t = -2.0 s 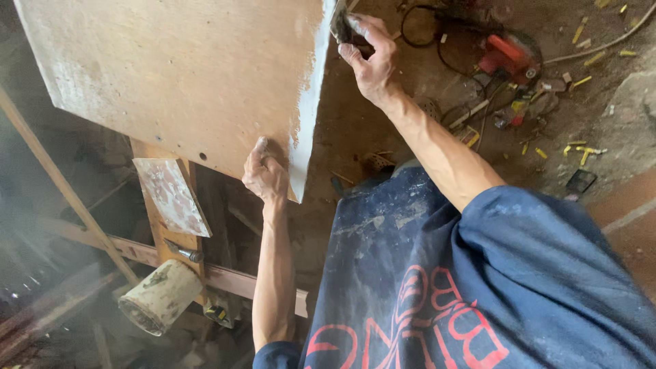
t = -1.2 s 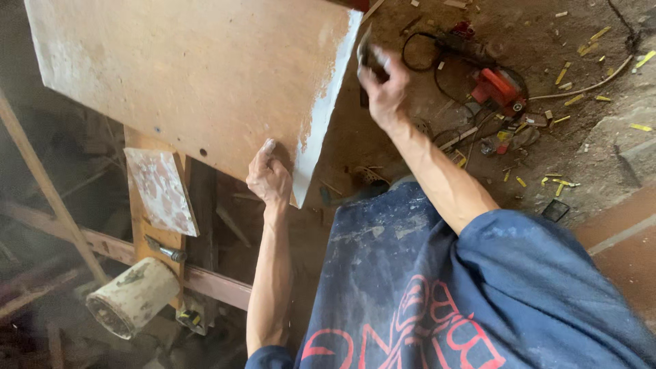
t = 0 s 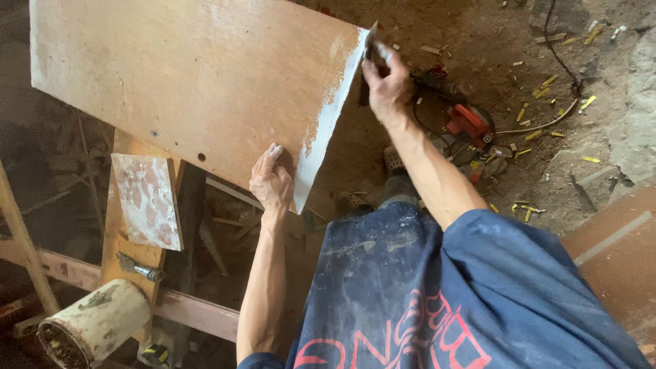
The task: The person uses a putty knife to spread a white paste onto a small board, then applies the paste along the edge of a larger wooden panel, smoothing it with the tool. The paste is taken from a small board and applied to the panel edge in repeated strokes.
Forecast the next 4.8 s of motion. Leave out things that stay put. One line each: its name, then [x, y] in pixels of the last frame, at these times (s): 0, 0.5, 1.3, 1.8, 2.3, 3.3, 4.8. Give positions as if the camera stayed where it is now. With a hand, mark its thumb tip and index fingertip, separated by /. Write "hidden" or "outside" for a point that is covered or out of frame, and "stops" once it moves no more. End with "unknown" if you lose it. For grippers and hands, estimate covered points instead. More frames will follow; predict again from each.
putty knife with dark handle: [370, 53] [370, 52] [341, 85] [344, 66] outside [370, 107] [341, 143]
left hand: [273, 167]/[279, 148] [275, 166]/[280, 148] [282, 155]/[287, 152] [289, 152]/[295, 157] [271, 160]/[273, 140] [270, 165]/[283, 146] [268, 164]/[282, 146]
right hand: [369, 65]/[373, 50] [370, 65]/[371, 53] [367, 75]/[339, 98] [355, 48]/[346, 76] [392, 11]/outside [363, 118]/[366, 105] [342, 147]/[337, 138]

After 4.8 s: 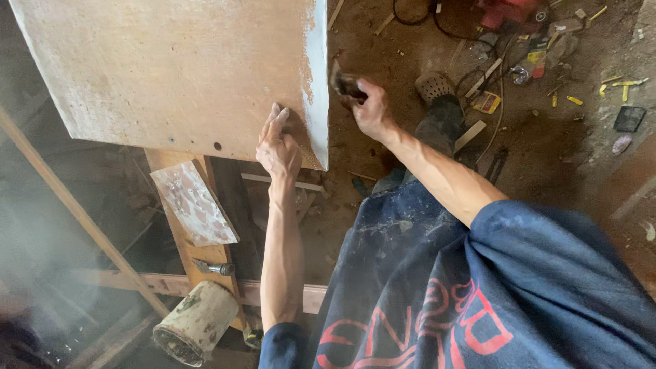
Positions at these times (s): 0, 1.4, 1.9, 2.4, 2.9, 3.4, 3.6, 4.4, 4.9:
putty knife with dark handle: [346, 85] [341, 103] [339, 138] [338, 144] [339, 145] [336, 156] [340, 168] [337, 150] [359, 137]
left hand: [278, 136]/[286, 112] [278, 133]/[286, 109] [281, 136]/[288, 109] [281, 135]/[287, 108] [282, 134]/[287, 107] [281, 134]/[285, 110] [284, 136]/[286, 111] [280, 132]/[287, 106] [271, 163]/[268, 144]
right hand: [348, 89]/[340, 81] [344, 115]/[342, 107] [336, 144]/[339, 131] [338, 149]/[339, 138] [338, 153]/[342, 140] [334, 162]/[340, 146] [338, 172]/[342, 160] [335, 159]/[340, 143] [369, 148]/[355, 137]

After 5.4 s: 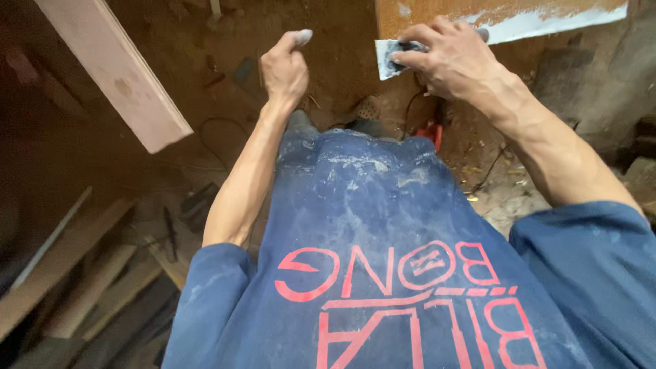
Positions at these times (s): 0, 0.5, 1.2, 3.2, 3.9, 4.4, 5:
putty knife with dark handle: [404, 54] [469, 17] [468, 26] [616, 29] [513, 40] [523, 38] [497, 49]
left hand: [291, 48]/[306, 30] [289, 72]/[297, 52] [308, 52]/[320, 29] [353, 20]/[366, 1] [369, 21]/[388, 7] [357, 29]/[374, 12] [351, 21]/[369, 7]
right hand: [428, 70]/[395, 58] [499, 35]/[459, 22] [481, 39]/[461, 32] [597, 59]/[611, 41] [513, 41]/[512, 35] [526, 32]/[537, 28] [488, 48]/[515, 44]

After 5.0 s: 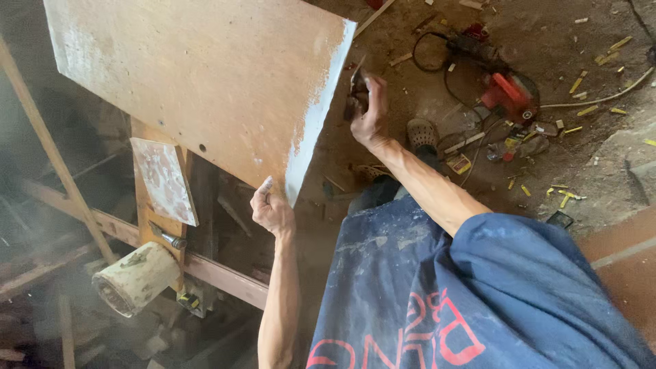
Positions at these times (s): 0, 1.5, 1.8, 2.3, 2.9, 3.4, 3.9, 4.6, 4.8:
putty knife with dark handle: [357, 90] [339, 137] [328, 149] [325, 155] [319, 171] [317, 179] [310, 192] [303, 203] [301, 209]
left hand: [267, 195]/[268, 179] [250, 199]/[252, 186] [257, 192]/[259, 178] stops
right hand: [353, 95]/[361, 74] [340, 141]/[340, 130] [329, 147]/[327, 137] [328, 157]/[325, 147] [322, 173]/[319, 166] [318, 182]/[317, 175] [312, 197]/[312, 192] [303, 213]/[307, 206] [301, 214]/[303, 207]

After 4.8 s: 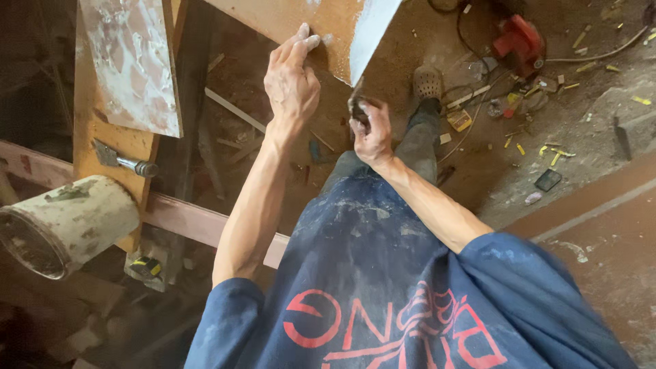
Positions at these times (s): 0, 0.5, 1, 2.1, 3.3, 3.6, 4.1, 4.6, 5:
putty knife with dark handle: [356, 104] [416, 40] outside outside outside outside outside outside outside
left hand: [300, 70]/[314, 42] [305, 65]/[316, 40] [310, 49]/[314, 31] [312, 41]/[316, 28] [311, 37]/[315, 30] [309, 42]/[313, 34] [308, 41]/[310, 31] [318, 63]/[319, 40] [321, 70]/[316, 42]
right hand: [353, 113]/[360, 100] [409, 57]/[418, 42] outside outside outside outside outside outside outside

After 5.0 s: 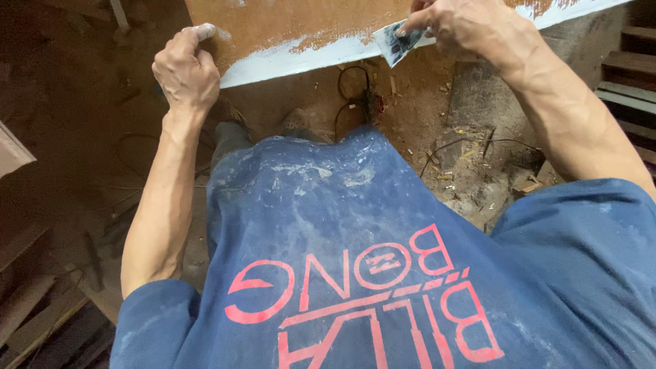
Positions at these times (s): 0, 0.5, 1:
putty knife with dark handle: [407, 36] [421, 31] hidden
right hand: [437, 23]/[405, 28] [456, 30]/[427, 21] unknown

